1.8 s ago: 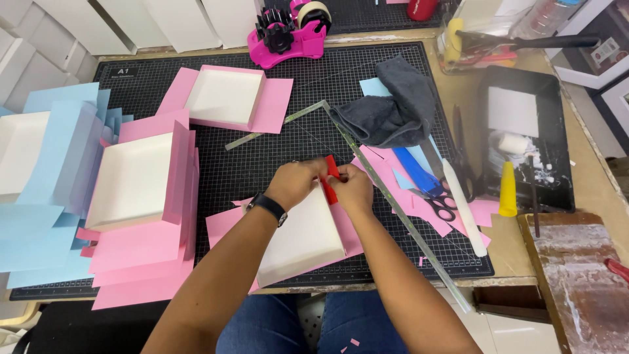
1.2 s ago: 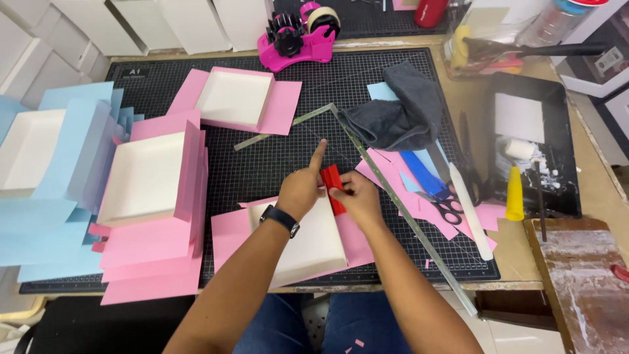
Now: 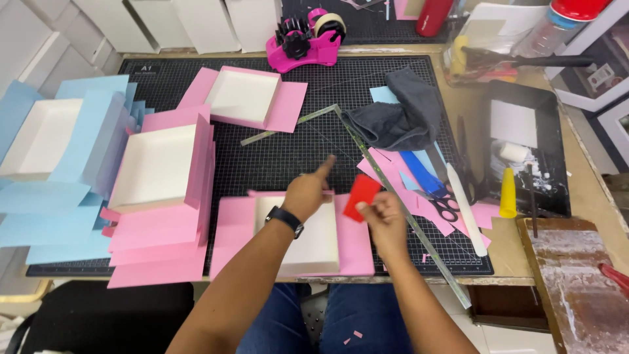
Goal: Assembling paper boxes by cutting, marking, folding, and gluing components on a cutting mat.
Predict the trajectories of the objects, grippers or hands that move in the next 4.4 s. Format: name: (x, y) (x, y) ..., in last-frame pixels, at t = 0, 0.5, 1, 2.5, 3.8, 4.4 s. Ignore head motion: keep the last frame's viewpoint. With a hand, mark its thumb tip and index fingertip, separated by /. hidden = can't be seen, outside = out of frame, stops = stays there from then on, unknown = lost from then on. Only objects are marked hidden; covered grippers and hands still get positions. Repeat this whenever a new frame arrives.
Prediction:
white box tray with pink paper flaps: (297, 234) (315, 225) (297, 197) stops
red plastic scraper: (362, 198) (432, 215) (360, 212) (346, 234) (342, 172) (335, 174)
left hand: (331, 204)/(333, 162) (360, 243)/(359, 211) (300, 245)/(315, 208) (342, 203)/(325, 191) (320, 179)/(329, 165) (330, 201)/(326, 181)
right hand: (364, 204)/(373, 201) (431, 218)/(441, 208) (362, 215)/(365, 203) (343, 236)/(347, 225) (339, 172)/(342, 165) (332, 176)/(335, 167)

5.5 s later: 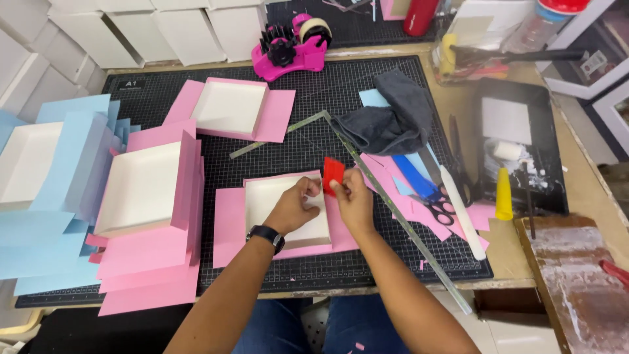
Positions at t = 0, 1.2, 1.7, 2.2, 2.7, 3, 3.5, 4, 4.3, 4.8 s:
white box tray with pink paper flaps: (286, 212) (288, 214) (288, 214) (288, 214) (295, 246) (297, 254) (297, 254) (297, 254) (299, 253) (296, 268)
red plastic scraper: (333, 176) (387, 124) (400, 141) stops
small black-handled scissors: (434, 206) (434, 206) (434, 206) (439, 207) (465, 225) (443, 260) (396, 259) (399, 258) (413, 249) (379, 275)
left hand: (322, 210)/(318, 192) (365, 138)/(359, 117) (360, 126)/(362, 131) (344, 143)/(358, 132) (347, 242)/(351, 237) (354, 240)/(363, 218) (354, 253)/(368, 213) (354, 252)/(368, 216) (347, 237)/(363, 224) (350, 250)/(364, 252)
right hand: (332, 182)/(339, 179) (400, 131)/(397, 126) (413, 151)/(415, 143) (447, 217)/(451, 205) (474, 242)/(478, 229) (447, 278)/(457, 271) (406, 280)/(413, 271) (408, 272)/(411, 267) (409, 269)/(417, 274) (373, 296)/(395, 284)

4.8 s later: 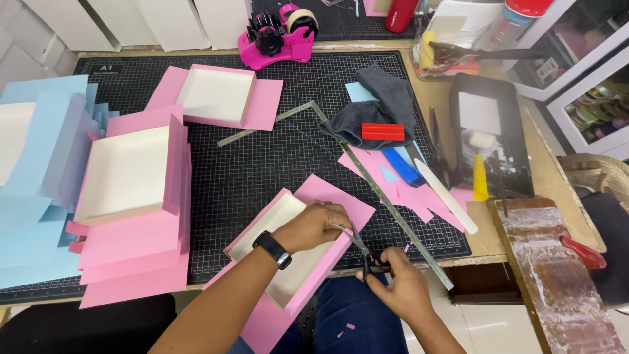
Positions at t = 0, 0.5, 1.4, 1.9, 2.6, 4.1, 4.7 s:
white box tray with pink paper flaps: (287, 251) (291, 255) (299, 250) (300, 251) (296, 245) (280, 230) (275, 242)
small black-handled scissors: (367, 256) (374, 252) (326, 213) (328, 210) (382, 201) (338, 267) (372, 248)
left hand: (340, 233)/(353, 233) (345, 240)/(354, 239) (294, 195)/(297, 164) (294, 195)/(294, 163) (332, 221)/(327, 217) (316, 274)/(312, 270) (290, 308)/(294, 297)
right hand: (362, 275)/(382, 264) (372, 267)/(380, 268) (332, 230)/(344, 224) (336, 221)/(343, 219) (372, 216)/(364, 216) (344, 282)/(361, 263) (374, 267)/(386, 268)

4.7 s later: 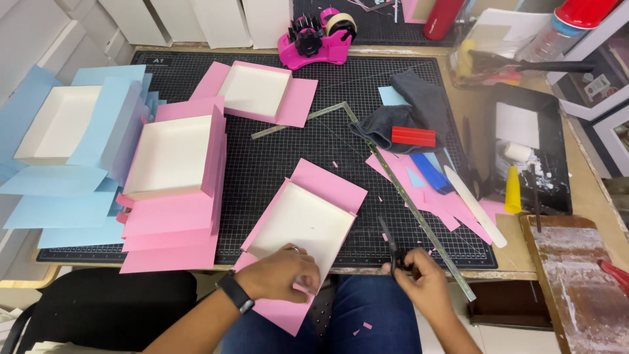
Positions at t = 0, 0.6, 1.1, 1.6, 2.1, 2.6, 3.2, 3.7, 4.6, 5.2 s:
white box tray with pink paper flaps: (300, 233) (299, 237) (298, 235) (299, 235) (301, 247) (313, 248) (313, 248) (315, 248) (307, 234) (306, 224)
small black-handled scissors: (394, 250) (384, 235) (383, 233) (388, 241) (374, 247) (395, 230) (336, 210) (340, 208) (408, 250) (382, 274)
left hand: (310, 298)/(314, 287) (353, 231)/(355, 187) (353, 231)/(355, 185) (352, 220)/(357, 217) (355, 229)/(360, 231) (364, 239)/(373, 235) (314, 194)/(313, 161) (316, 191)/(315, 163) (361, 259)/(358, 241) (348, 263)/(347, 257)
right hand: (395, 269)/(407, 271) (390, 254)/(401, 243) (395, 244)/(401, 242) (385, 260)/(400, 255) (370, 262)/(388, 255) (387, 241)/(404, 250) (345, 229)/(358, 222) (352, 222)/(359, 222) (408, 267)/(423, 274) (377, 292)/(398, 283)

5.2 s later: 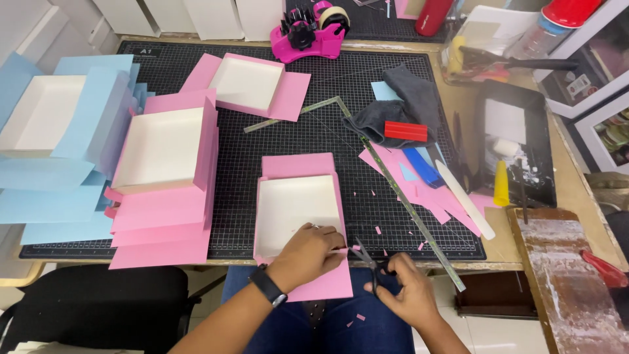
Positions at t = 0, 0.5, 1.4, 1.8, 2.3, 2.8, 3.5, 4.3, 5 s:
white box tray with pink paper flaps: (298, 218) (300, 224) (299, 220) (322, 205) (403, 274) (109, 158) (259, 159) (320, 194) (314, 198)
small black-handled scissors: (374, 266) (353, 265) (437, 209) (445, 220) stops
left hand: (340, 256)/(339, 251) (339, 272)/(325, 266) (275, 212)/(258, 192) (275, 216)/(267, 185) (323, 250)/(331, 220) (108, 198)/(86, 182) (228, 176)/(218, 158) (320, 190)/(313, 163) (315, 205)/(310, 181)
right hand: (369, 285)/(390, 275) (358, 278)/(374, 262) (435, 221)/(429, 216) (349, 228)/(368, 205) (409, 246)/(403, 235) (235, 255)/(238, 217) (344, 226)/(335, 209) (446, 268)/(470, 246) (334, 199)/(324, 183)

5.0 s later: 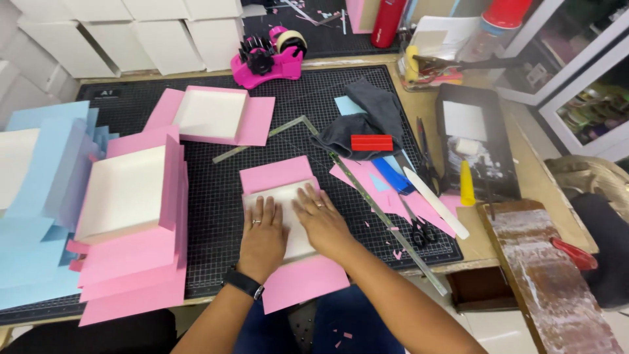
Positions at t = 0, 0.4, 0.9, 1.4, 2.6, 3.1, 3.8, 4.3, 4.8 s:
white box tray with pink paper flaps: (285, 222) (291, 221) (295, 220) (290, 233) (302, 236) stops
thin dark glue brush: (489, 194) (489, 194) (494, 188) (499, 181) (527, 157) (399, 198) (360, 212) (364, 211) (371, 207)
left hand: (287, 229)/(280, 205) (277, 222)/(267, 196) (307, 207)/(303, 178) (320, 198)/(318, 174) (343, 206)/(322, 178) (343, 209)/(321, 174) (342, 210)/(316, 172) (342, 210)/(314, 171) (330, 202)/(311, 168)
right hand: (304, 221)/(293, 207) (311, 221)/(318, 189) (463, 176)/(468, 168) (511, 186)/(506, 181) (516, 149)/(510, 157) (421, 207)/(412, 210) (362, 212)/(355, 208) (362, 211)/(356, 207) (375, 209)/(368, 204)

